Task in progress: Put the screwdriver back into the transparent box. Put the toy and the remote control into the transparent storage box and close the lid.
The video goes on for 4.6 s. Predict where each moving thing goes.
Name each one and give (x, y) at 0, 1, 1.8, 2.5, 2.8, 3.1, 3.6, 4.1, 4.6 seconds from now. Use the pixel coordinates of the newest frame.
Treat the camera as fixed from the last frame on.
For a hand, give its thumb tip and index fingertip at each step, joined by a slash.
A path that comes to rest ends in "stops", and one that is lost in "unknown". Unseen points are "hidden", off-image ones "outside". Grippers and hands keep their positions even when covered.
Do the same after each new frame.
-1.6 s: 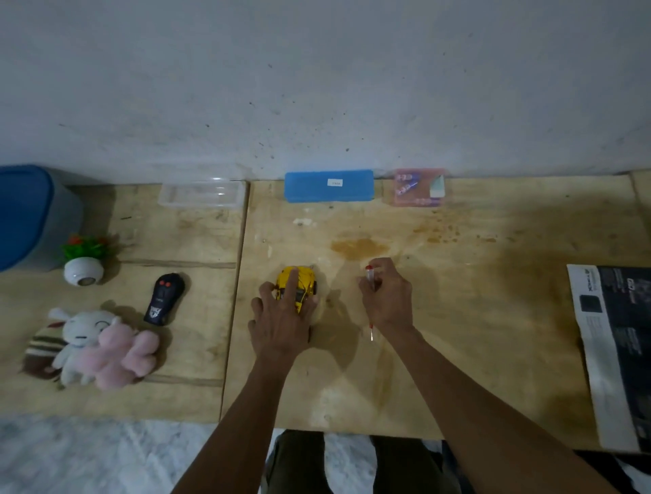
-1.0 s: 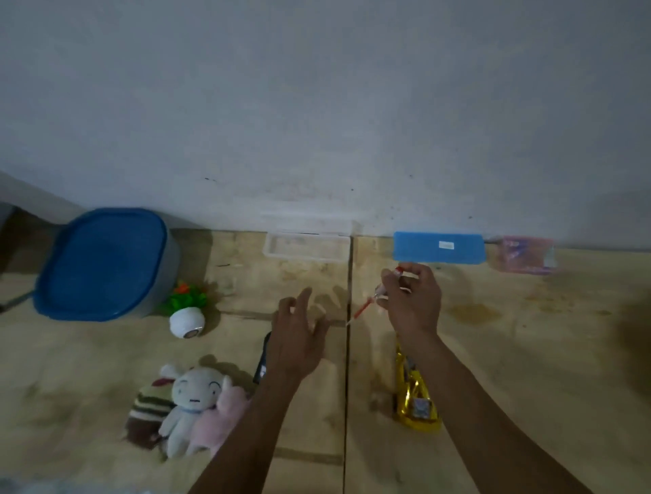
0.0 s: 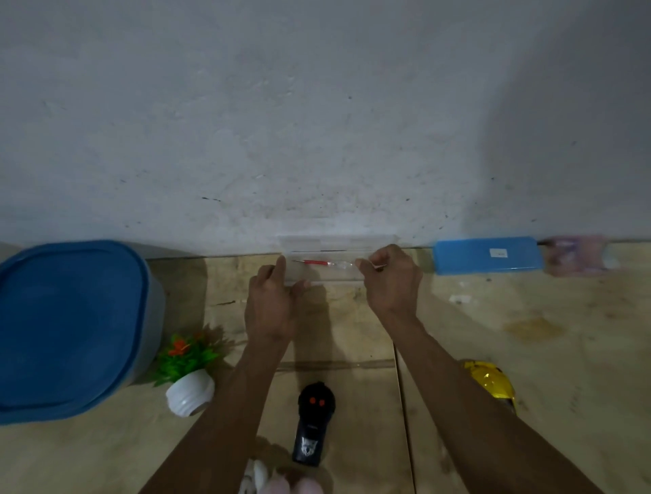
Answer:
left hand: (304, 282)/(282, 262) (306, 280)/(299, 272) (307, 278)/(304, 260) (27, 450)/outside outside outside (3, 346)/outside (1, 346)/outside outside
right hand: (359, 259)/(369, 260) (355, 280)/(359, 272) (356, 283)/(358, 268) (166, 390)/(194, 341) (63, 354)/(126, 320) (94, 331)/(142, 325) (115, 330)/(150, 320) (118, 331)/(140, 319) (100, 328)/(126, 314)

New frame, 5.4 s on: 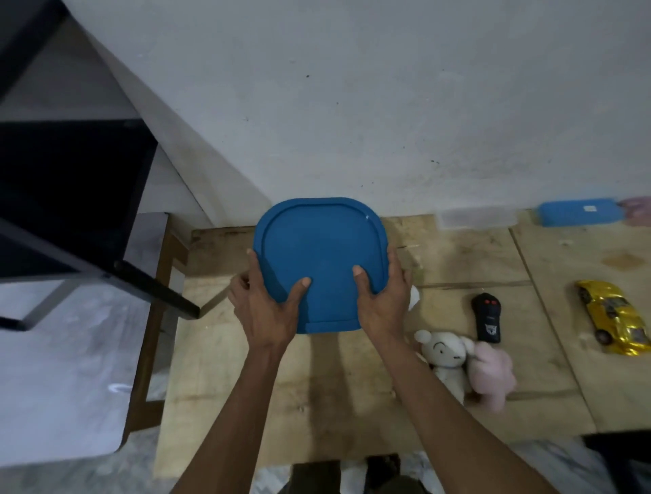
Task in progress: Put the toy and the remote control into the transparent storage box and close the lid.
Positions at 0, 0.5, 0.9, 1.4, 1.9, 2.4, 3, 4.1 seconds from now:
blue storage box lid: (320, 264) (321, 388) (314, 379) stops
toy plant in white pot: (413, 295) (413, 295) (413, 295) (413, 295) (413, 295) (396, 282) (384, 242) (304, 250)
black remote control: (487, 317) (487, 317) (487, 317) (487, 317) (487, 317) (484, 307) (448, 231) (331, 254)
left hand: (308, 277)/(248, 250) (311, 404)/(252, 375) (308, 397)/(256, 373) (330, 387)/(290, 361) (441, 306)/(407, 271) (422, 290)/(402, 260) (414, 242)/(385, 211) (326, 259)/(283, 223)
right hand: (358, 266)/(390, 248) (356, 390)/(387, 357) (350, 389)/(375, 363) (369, 361)/(390, 336) (491, 298)/(517, 281) (470, 302)/(488, 285) (435, 225)/(454, 203) (340, 230)/(351, 215)

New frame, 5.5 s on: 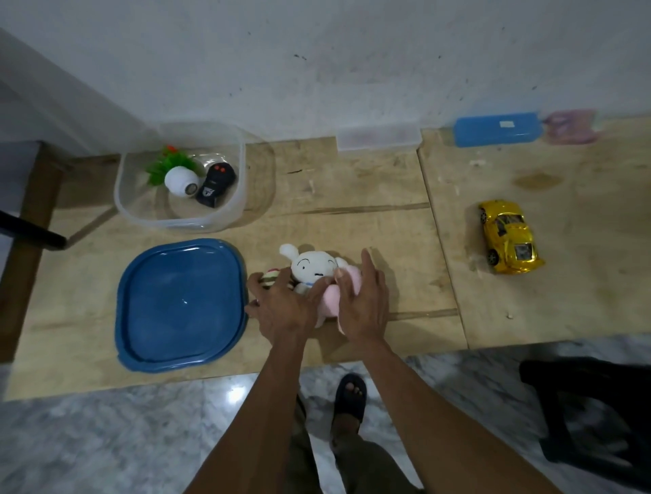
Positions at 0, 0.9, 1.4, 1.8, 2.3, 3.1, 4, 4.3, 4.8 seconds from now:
blue storage box lid: (182, 304) (182, 304) (182, 304) (182, 304) (182, 304) (182, 304) (168, 305) (149, 217) (174, 160)
white plush dog: (311, 275) (233, 214) (149, 139) (167, 146) (167, 144) (151, 143) (151, 143) (151, 143) hidden
brown striped plush toy: (273, 285) (187, 235) (109, 152) (149, 164) (150, 177) (152, 198) (152, 198) hidden hidden
pink flower plush: (343, 292) (290, 239) (195, 165) (208, 164) (205, 160) (218, 174) (218, 174) hidden hidden
left hand: (327, 277)/(294, 271) (244, 239)/(187, 205) (158, 166)/(108, 128) (177, 155)/(152, 145) (154, 157)/(160, 149) (114, 222)/(108, 216) (132, 300)/(94, 286) (109, 207)/(75, 193) (137, 138)/(113, 138)
right hand: (341, 270)/(364, 250) (296, 195)/(319, 164) (194, 125)/(211, 110) (192, 166)/(209, 134) (195, 146)/(204, 136) (216, 211)/(222, 187) (216, 279)/(245, 260) (203, 194)/(235, 168) (218, 138)/(239, 121)

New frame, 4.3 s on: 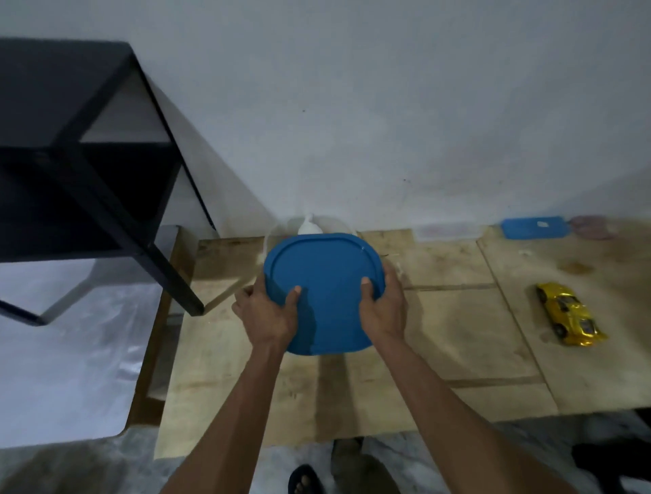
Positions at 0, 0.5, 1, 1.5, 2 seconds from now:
blue storage box lid: (323, 292) (312, 248) (311, 255) stops
left hand: (297, 284)/(262, 272) (290, 231)/(264, 230) (280, 241)/(265, 239) (293, 239)/(265, 233) (304, 245)/(270, 229)
right hand: (369, 277)/(386, 259) (348, 233)/(359, 220) (341, 239)/(355, 227) (339, 239)/(355, 226) (333, 241)/(354, 225)

